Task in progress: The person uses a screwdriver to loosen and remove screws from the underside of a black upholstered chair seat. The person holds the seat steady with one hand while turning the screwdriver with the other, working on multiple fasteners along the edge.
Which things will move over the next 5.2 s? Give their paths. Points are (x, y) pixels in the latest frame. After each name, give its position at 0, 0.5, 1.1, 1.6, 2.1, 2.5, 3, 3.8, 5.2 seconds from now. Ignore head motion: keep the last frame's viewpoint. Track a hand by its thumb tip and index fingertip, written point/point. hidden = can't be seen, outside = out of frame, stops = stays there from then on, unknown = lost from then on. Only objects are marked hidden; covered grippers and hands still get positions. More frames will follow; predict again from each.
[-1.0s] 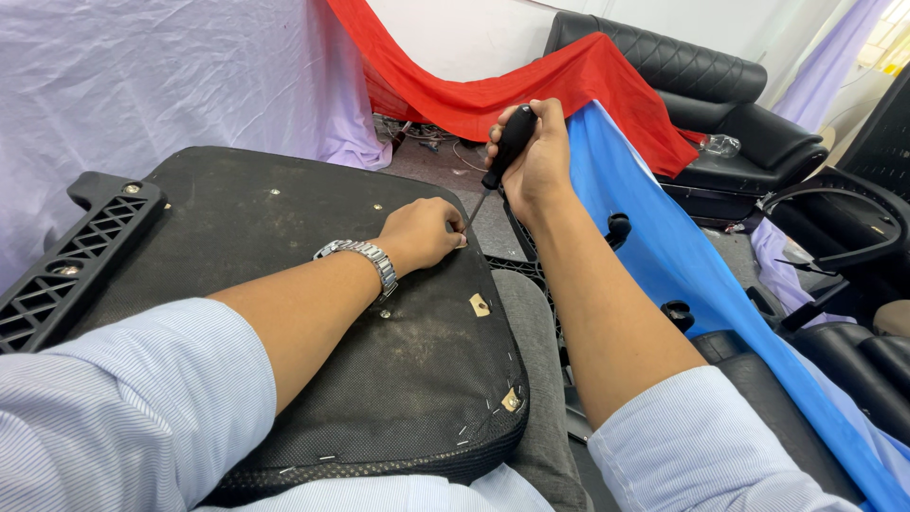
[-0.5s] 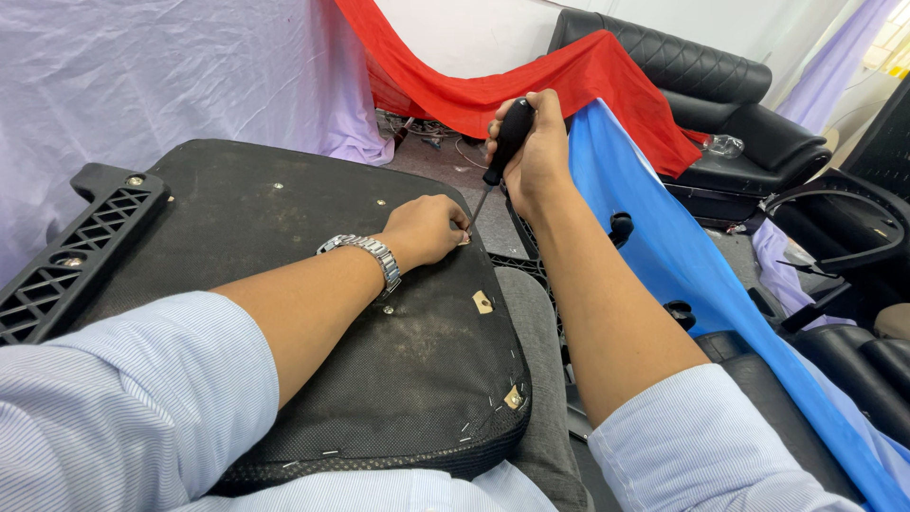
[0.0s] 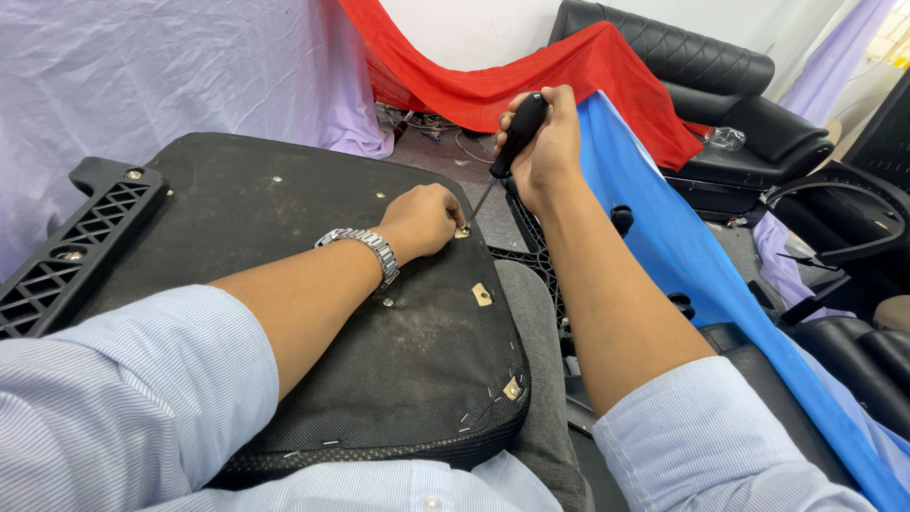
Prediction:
left hand: (446, 223)/(458, 228) (460, 230)/(464, 226) (465, 230)/(466, 227) (471, 228)/(463, 229) (470, 228)/(463, 227) (466, 229)/(461, 229) (464, 226)/(463, 225) (471, 240)/(462, 229) (456, 220)/(458, 215)
right hand: (548, 90)/(519, 108) (550, 90)/(519, 109) (564, 96)/(534, 112) (565, 97)/(535, 111) (562, 96)/(532, 110) (560, 93)/(531, 106) (547, 86)/(518, 97) (545, 82)/(512, 94) (512, 74)/(509, 99)

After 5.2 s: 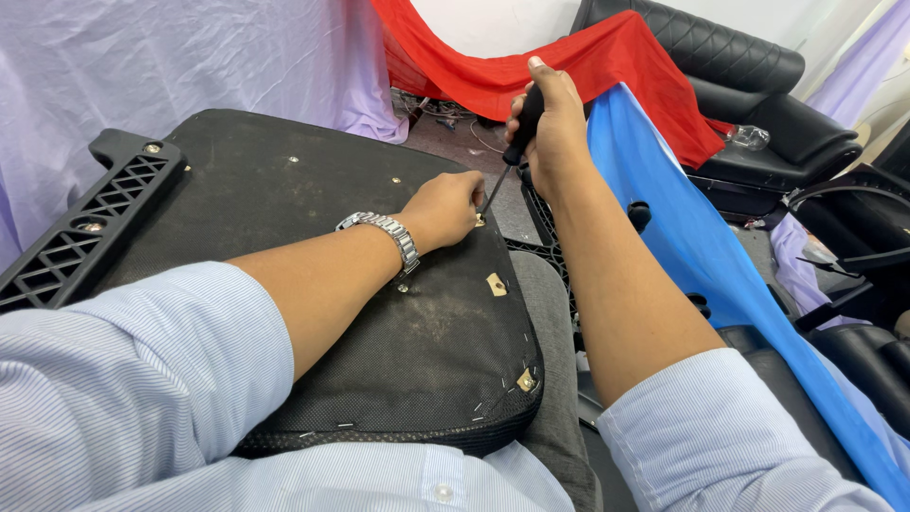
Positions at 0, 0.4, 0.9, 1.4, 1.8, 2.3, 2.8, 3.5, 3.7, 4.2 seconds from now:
black-handled screwdriver: (520, 139) (525, 137) (526, 137) (525, 140) (525, 138) (525, 142) (522, 141) (530, 141) (523, 142) (536, 153)
right hand: (537, 59)/(532, 85) (561, 68)/(534, 88) (565, 67)/(535, 84) (548, 67)/(543, 85) (568, 70)/(535, 81) (554, 69)/(542, 87) (552, 71)/(533, 88) (570, 77)/(538, 90) (558, 77)/(535, 90) (553, 77)/(557, 104)

